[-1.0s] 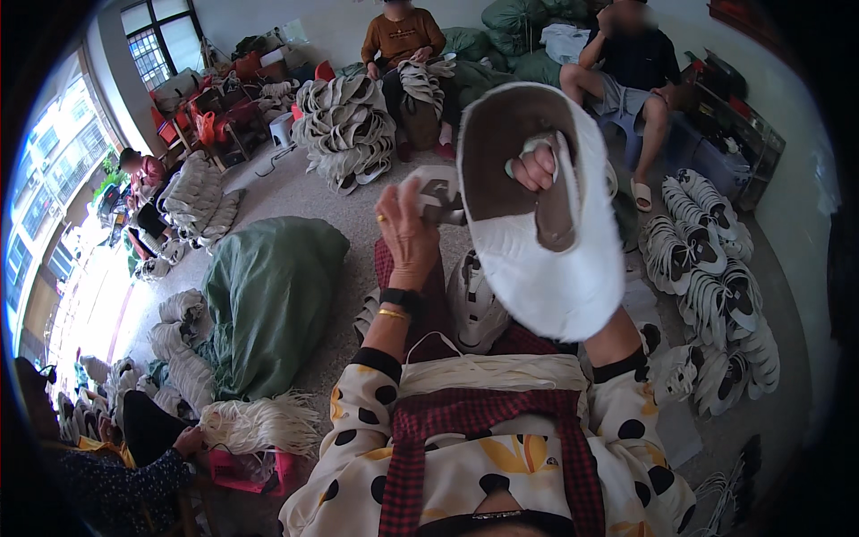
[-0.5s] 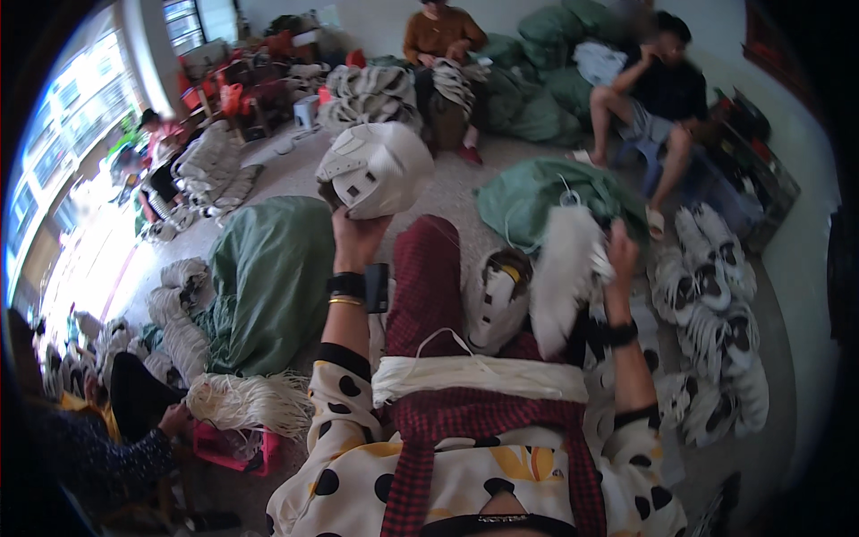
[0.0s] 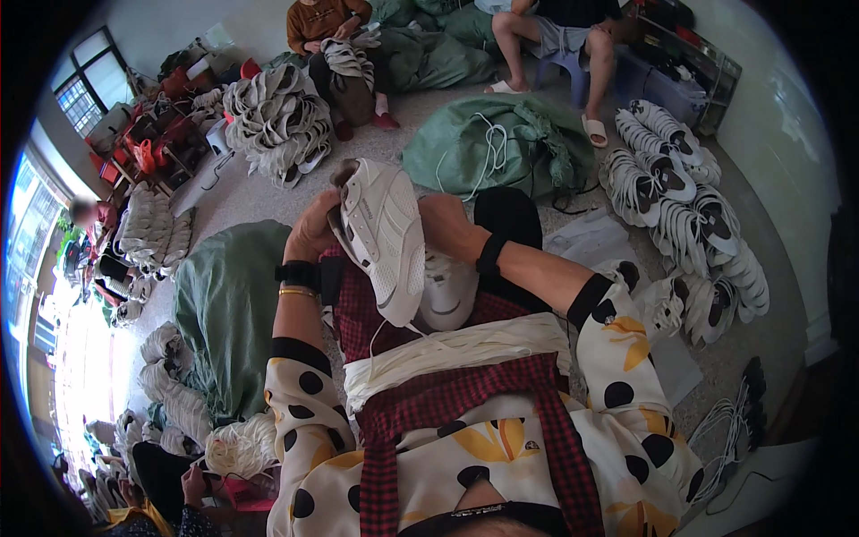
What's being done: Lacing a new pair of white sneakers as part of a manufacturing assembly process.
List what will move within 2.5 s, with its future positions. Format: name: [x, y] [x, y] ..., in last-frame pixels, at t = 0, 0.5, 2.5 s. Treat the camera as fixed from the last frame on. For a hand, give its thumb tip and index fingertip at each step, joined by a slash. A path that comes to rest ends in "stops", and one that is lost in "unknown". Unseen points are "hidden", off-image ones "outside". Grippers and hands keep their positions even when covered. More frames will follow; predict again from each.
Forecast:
white unlaced sneaker upper: [383, 239] [436, 244] [446, 257]
left hand: [342, 192]/[357, 192] [417, 183]/[418, 190] [438, 216]/[421, 205]
right hand: [412, 209]/[423, 213] [487, 237]/[476, 211] [456, 220]/[449, 202]

